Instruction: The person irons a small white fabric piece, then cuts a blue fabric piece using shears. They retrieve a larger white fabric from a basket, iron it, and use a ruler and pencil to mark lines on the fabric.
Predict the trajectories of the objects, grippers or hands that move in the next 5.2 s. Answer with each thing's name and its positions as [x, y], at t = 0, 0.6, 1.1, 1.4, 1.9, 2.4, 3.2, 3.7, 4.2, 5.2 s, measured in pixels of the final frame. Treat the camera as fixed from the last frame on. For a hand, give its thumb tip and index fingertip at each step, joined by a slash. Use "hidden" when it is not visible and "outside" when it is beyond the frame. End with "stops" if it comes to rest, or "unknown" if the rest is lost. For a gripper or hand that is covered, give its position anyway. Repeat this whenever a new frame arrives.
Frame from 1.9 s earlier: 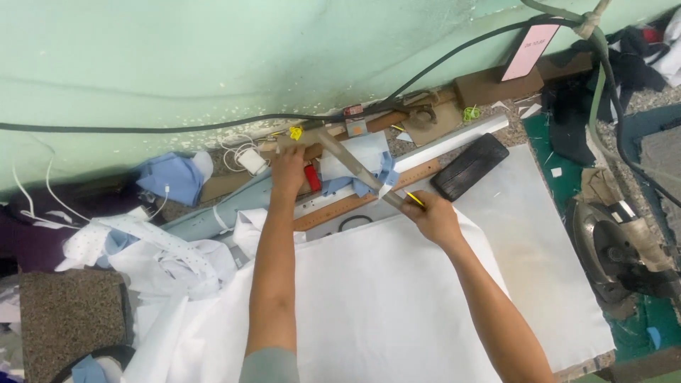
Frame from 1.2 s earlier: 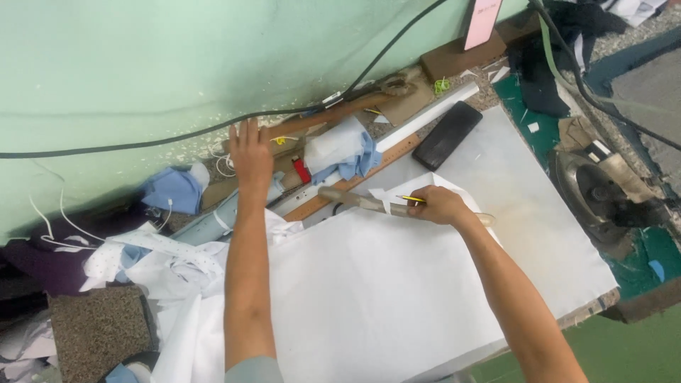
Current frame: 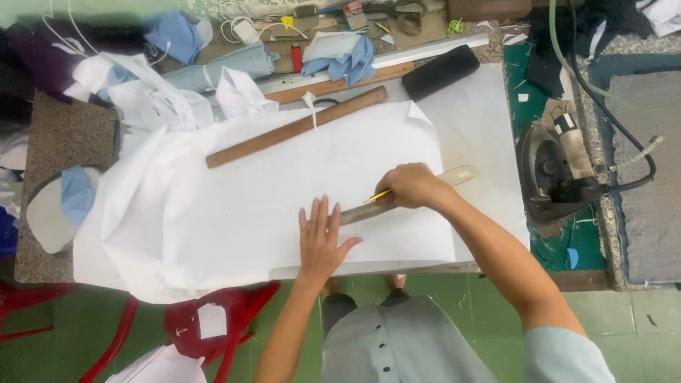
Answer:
tan cardboard pattern template: [387, 201] [341, 218] [328, 201] [328, 201] [328, 201] [328, 201] [353, 230] stops
yellow pencil: [380, 195] [431, 206] [393, 155] [389, 149] [399, 200] [446, 195] [436, 190] [462, 225] [453, 244] [490, 193]
large white fabric: [271, 197] [271, 197] [273, 178] [270, 173] [269, 176] stops
left hand: [363, 238]/[341, 204] [273, 218]/[253, 193] [226, 186]/[208, 171] [212, 184]/[195, 167] [231, 244]/[210, 227] [245, 225]/[228, 212] [363, 236]/[365, 225] [368, 239]/[354, 219] [370, 244]/[351, 222] [368, 257]/[349, 237]
right hand: [383, 202]/[377, 198] [414, 182]/[417, 183] [381, 144]/[398, 132] [379, 137]/[393, 123] [386, 192]/[403, 177] [436, 182]/[447, 166] [428, 178]/[432, 167] [457, 208]/[453, 207] [441, 227]/[441, 225] [490, 183]/[463, 177]

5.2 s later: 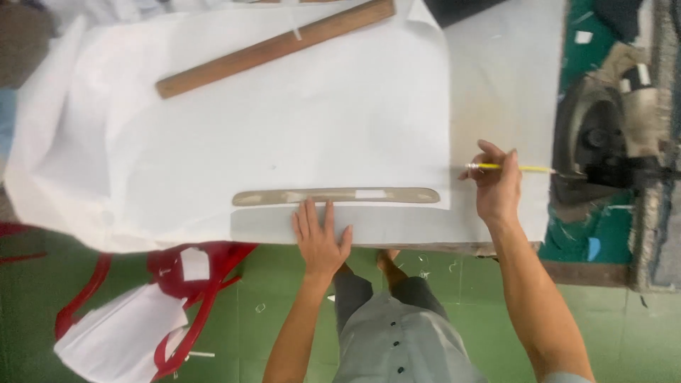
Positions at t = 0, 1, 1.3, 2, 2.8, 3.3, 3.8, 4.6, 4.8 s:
yellow pencil: [511, 167] [476, 132] [390, 162] [314, 186] [377, 177] [422, 171] [425, 166] [363, 182] [423, 183]
left hand: [350, 227]/[330, 202] [375, 228]/[356, 199] [378, 227]/[358, 199] [377, 227]/[361, 200] [373, 222]/[361, 205] [372, 222]/[367, 196] [419, 225]/[405, 199] [429, 224]/[417, 198] [427, 224]/[417, 198]
right hand: [514, 154]/[480, 143] [472, 142]/[471, 124] [381, 153]/[382, 166] [311, 188]/[311, 190] [269, 188]/[281, 190] [421, 177]/[412, 173] [425, 165]/[417, 165] [360, 186]/[356, 185] [416, 188]/[416, 190]

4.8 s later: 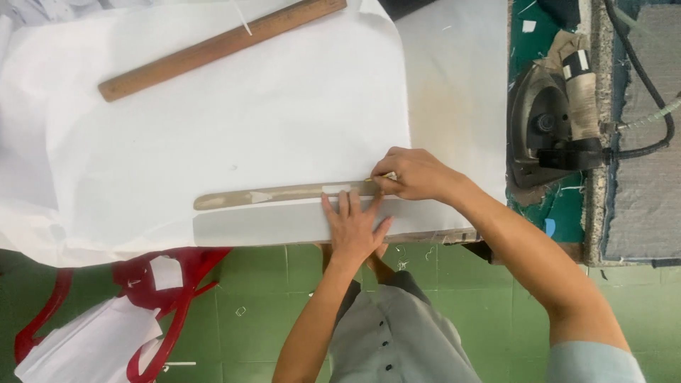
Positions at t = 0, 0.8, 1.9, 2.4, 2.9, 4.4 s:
brown wooden ruler: [223, 45] [223, 45] [223, 45] [235, 72] [236, 89] [228, 79]
yellow pencil: [383, 177] [412, 187] [415, 151] stops
black tailor's shears: hidden hidden hidden [234, 35] [228, 33] [281, 106]
large white fabric: [197, 128] [197, 128] [197, 128] [191, 146] [185, 152] [196, 130]
left hand: [392, 217]/[381, 192] [400, 217]/[397, 191] [287, 132]/[262, 117] [287, 132]/[262, 114] [288, 133]/[262, 114] [188, 121]/[167, 90]
right hand: [376, 183]/[377, 185] [407, 187]/[407, 188] [282, 44]/[278, 40] [259, 69]/[266, 64] [243, 43]/[230, 22] [336, 59]/[339, 35]

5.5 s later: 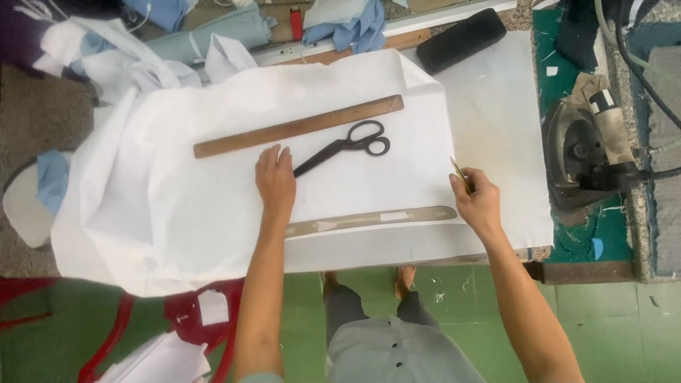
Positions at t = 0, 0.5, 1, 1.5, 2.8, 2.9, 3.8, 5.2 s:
tan cardboard pattern template: [367, 219] [367, 219] [358, 223] [360, 224] [350, 222] [351, 221] [351, 221] [357, 221]
brown wooden ruler: [299, 127] [283, 115] [22, 124] [141, 276] [151, 245] [150, 245] [153, 244] [198, 176]
yellow pencil: [461, 176] [430, 194] [447, 197] [334, 229] [280, 256] [280, 241] [262, 259] [388, 237]
left hand: [288, 156]/[287, 149] [268, 123]/[269, 122] [23, 136]/[41, 150] [205, 254]/[204, 237] [203, 244]/[208, 231] [203, 244]/[208, 231] [206, 242]/[210, 231] [232, 163]/[219, 148]
right hand: [454, 178]/[460, 176] [424, 197]/[428, 197] [437, 188]/[421, 198] [324, 220]/[321, 221] [292, 239]/[291, 228] [292, 248]/[316, 233] [264, 249]/[268, 248] [388, 230]/[384, 219]

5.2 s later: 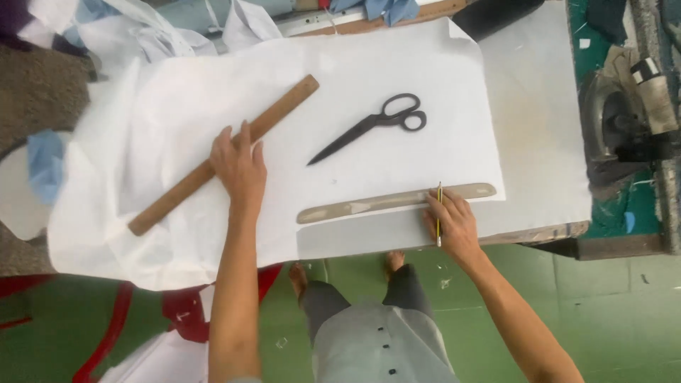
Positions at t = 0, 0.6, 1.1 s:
yellow pencil: [438, 214] [445, 215] [479, 205]
left hand: [257, 142]/[245, 124] [365, 234]/[338, 211] [358, 235]/[330, 210]
right hand: [427, 209]/[425, 198] [430, 213]/[429, 201] [464, 202]/[474, 185]

